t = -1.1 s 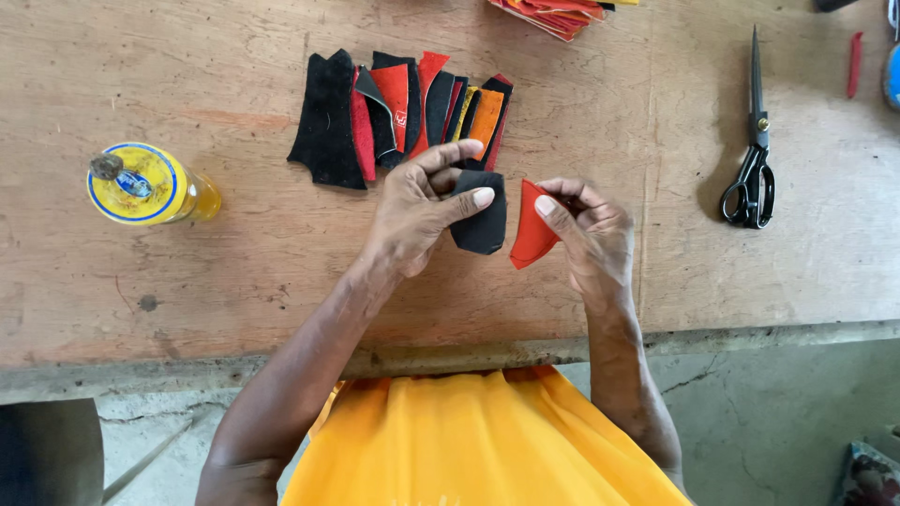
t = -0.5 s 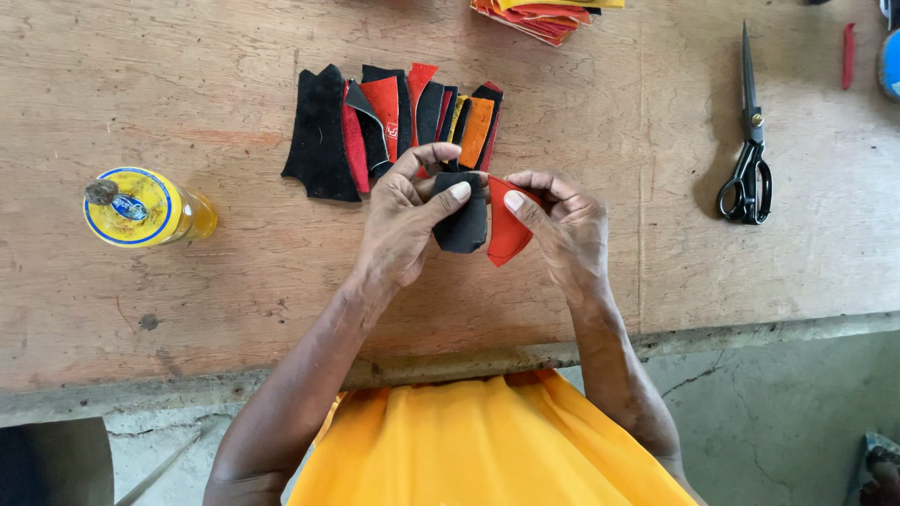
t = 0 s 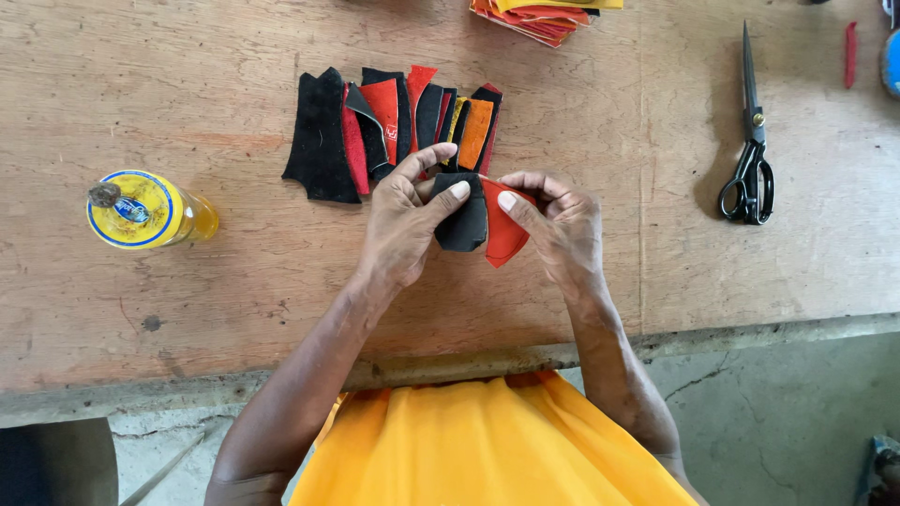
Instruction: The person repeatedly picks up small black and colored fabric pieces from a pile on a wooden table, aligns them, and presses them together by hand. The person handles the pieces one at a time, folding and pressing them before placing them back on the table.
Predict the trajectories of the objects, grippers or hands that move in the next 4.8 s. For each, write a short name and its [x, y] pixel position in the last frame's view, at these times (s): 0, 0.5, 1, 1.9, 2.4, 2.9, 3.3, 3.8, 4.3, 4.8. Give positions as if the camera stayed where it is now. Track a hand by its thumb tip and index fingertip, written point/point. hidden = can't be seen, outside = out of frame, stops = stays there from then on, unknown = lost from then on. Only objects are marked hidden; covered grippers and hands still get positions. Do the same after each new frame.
left hand: [464, 188]/[454, 145] [465, 187]/[457, 152] [465, 187]/[459, 155] [465, 189]/[461, 159] [467, 192]/[465, 163] [479, 205]/[478, 173] [472, 198]/[468, 169] [474, 199]/[469, 169] [476, 201]/[476, 184] [479, 203]/[477, 192]
right hand: [505, 199]/[506, 182] [501, 198]/[503, 181] [500, 198]/[503, 183] [497, 201]/[502, 184] [497, 201]/[499, 186] [509, 198]/[508, 182] [501, 199]/[501, 182] [496, 204]/[499, 190] [494, 197]/[492, 191] [484, 192]/[487, 194]

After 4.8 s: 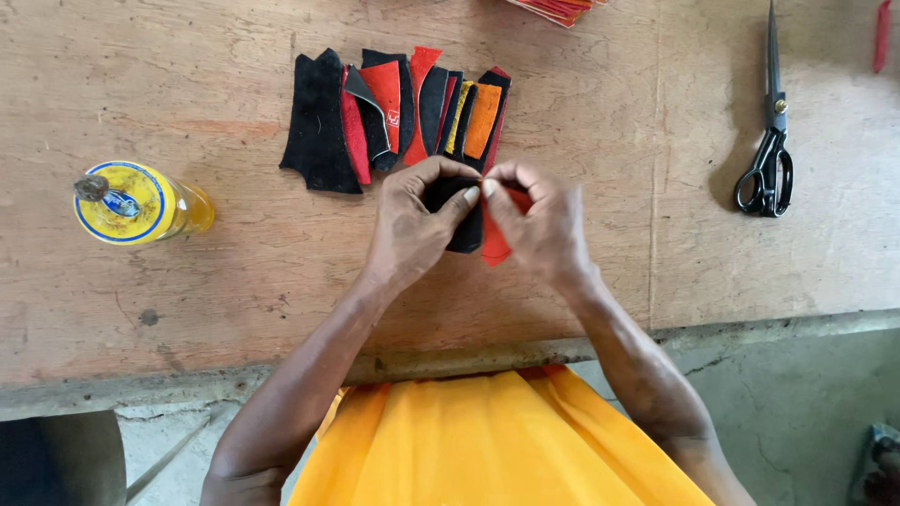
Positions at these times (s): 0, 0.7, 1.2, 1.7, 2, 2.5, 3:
small black fabric piece: [463, 216] [470, 213] [465, 211] [480, 214] [497, 225] [514, 213] [518, 203]
small red fabric piece: [502, 222] [519, 206] [513, 207] [484, 162] [477, 183] [471, 192] [470, 186]
left hand: [480, 195]/[478, 183] [484, 211]/[488, 164] [482, 207]/[482, 165] [484, 204]/[474, 168] [486, 209]/[478, 170] [490, 212]/[468, 165] [491, 203]/[469, 156]
right hand: [486, 183]/[488, 184] [515, 200]/[507, 174] [503, 200]/[504, 171] [524, 179]/[533, 120] [514, 202]/[519, 172] [514, 179]/[516, 169] [506, 193]/[525, 164]

